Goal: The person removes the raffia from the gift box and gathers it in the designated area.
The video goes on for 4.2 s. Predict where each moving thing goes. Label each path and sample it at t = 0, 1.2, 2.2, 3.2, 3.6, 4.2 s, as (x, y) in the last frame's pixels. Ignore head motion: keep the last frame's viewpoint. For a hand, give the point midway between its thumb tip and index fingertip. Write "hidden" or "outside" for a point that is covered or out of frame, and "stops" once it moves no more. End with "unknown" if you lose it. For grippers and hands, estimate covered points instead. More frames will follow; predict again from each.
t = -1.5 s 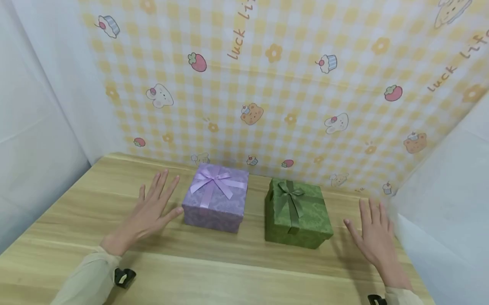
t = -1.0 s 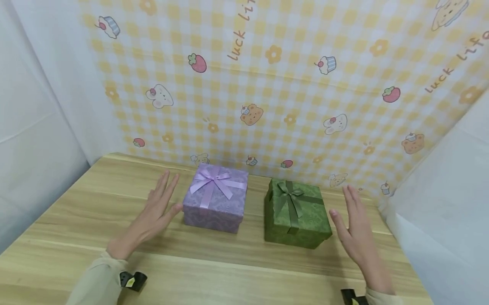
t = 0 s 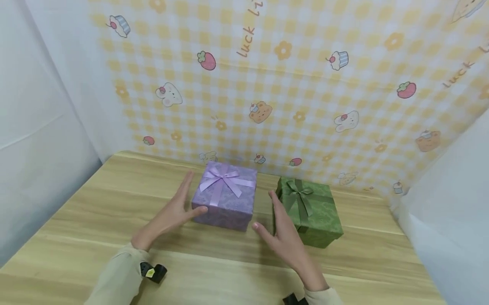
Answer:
left hand: (196, 189) (206, 197) stops
right hand: (261, 206) (244, 202) stops

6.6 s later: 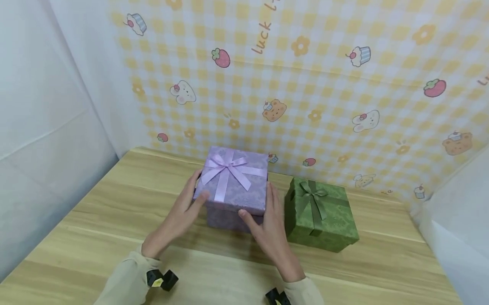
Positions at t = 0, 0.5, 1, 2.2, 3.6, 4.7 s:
purple gift box lid with ribbon bow: (233, 178) (230, 180) (227, 177) (196, 161) (238, 185) (239, 181)
left hand: (201, 179) (201, 179) (196, 177) (165, 162) (226, 207) (192, 179)
right hand: (253, 196) (250, 198) (247, 197) (256, 199) (247, 180) (277, 172)

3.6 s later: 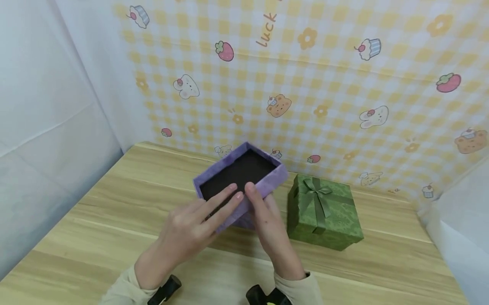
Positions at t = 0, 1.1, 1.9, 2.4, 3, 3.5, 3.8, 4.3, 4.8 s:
purple gift box lid with ribbon bow: (240, 182) (241, 178) (219, 199) (189, 204) (151, 202) (149, 197) (154, 191) (164, 187) (169, 186)
left hand: (227, 204) (193, 175) (182, 197) (154, 207) (118, 212) (121, 205) (128, 196) (137, 192) (144, 192)
right hand: (249, 177) (280, 169) (258, 174) (225, 175) (186, 175) (177, 174) (179, 175) (188, 177) (188, 179)

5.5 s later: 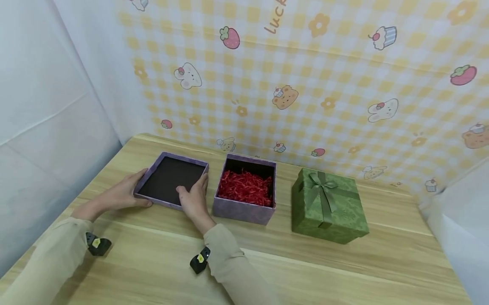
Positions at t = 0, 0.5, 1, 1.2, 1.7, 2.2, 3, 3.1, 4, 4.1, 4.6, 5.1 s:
red shredded raffia bunch: (245, 187) (245, 187) (245, 187) (245, 187) (245, 187) (245, 187) (245, 187) (245, 187) (245, 187) (245, 187) (260, 200) (259, 200)
left hand: (145, 186) (144, 185) (168, 184) (191, 184) (236, 185) (246, 183) (248, 188) (247, 187) (254, 190) (255, 192) stops
right hand: (190, 178) (184, 209) (262, 215) (283, 200) (284, 191) (274, 166) (268, 171) (267, 173) (267, 177) stops

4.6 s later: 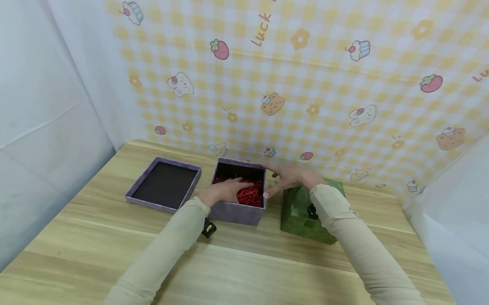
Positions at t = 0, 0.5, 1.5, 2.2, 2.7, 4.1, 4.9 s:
red shredded raffia bunch: (246, 193) (246, 194) (248, 194) (246, 192) (245, 188) (247, 190) (252, 207)
left hand: (247, 196) (248, 195) (245, 197) (242, 193) (242, 188) (235, 192) (246, 218)

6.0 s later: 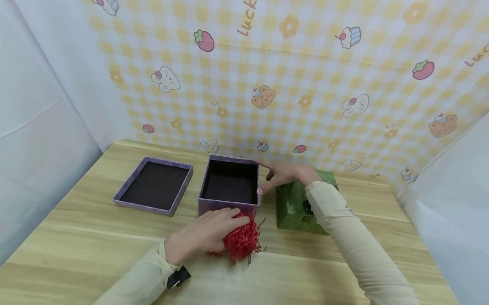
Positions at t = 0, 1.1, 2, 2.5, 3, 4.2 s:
red shredded raffia bunch: (239, 238) (238, 243) (235, 245) (234, 247) (234, 249) (230, 253)
right hand: (251, 174) (251, 174) (251, 175) (251, 175) (251, 176) (272, 165)

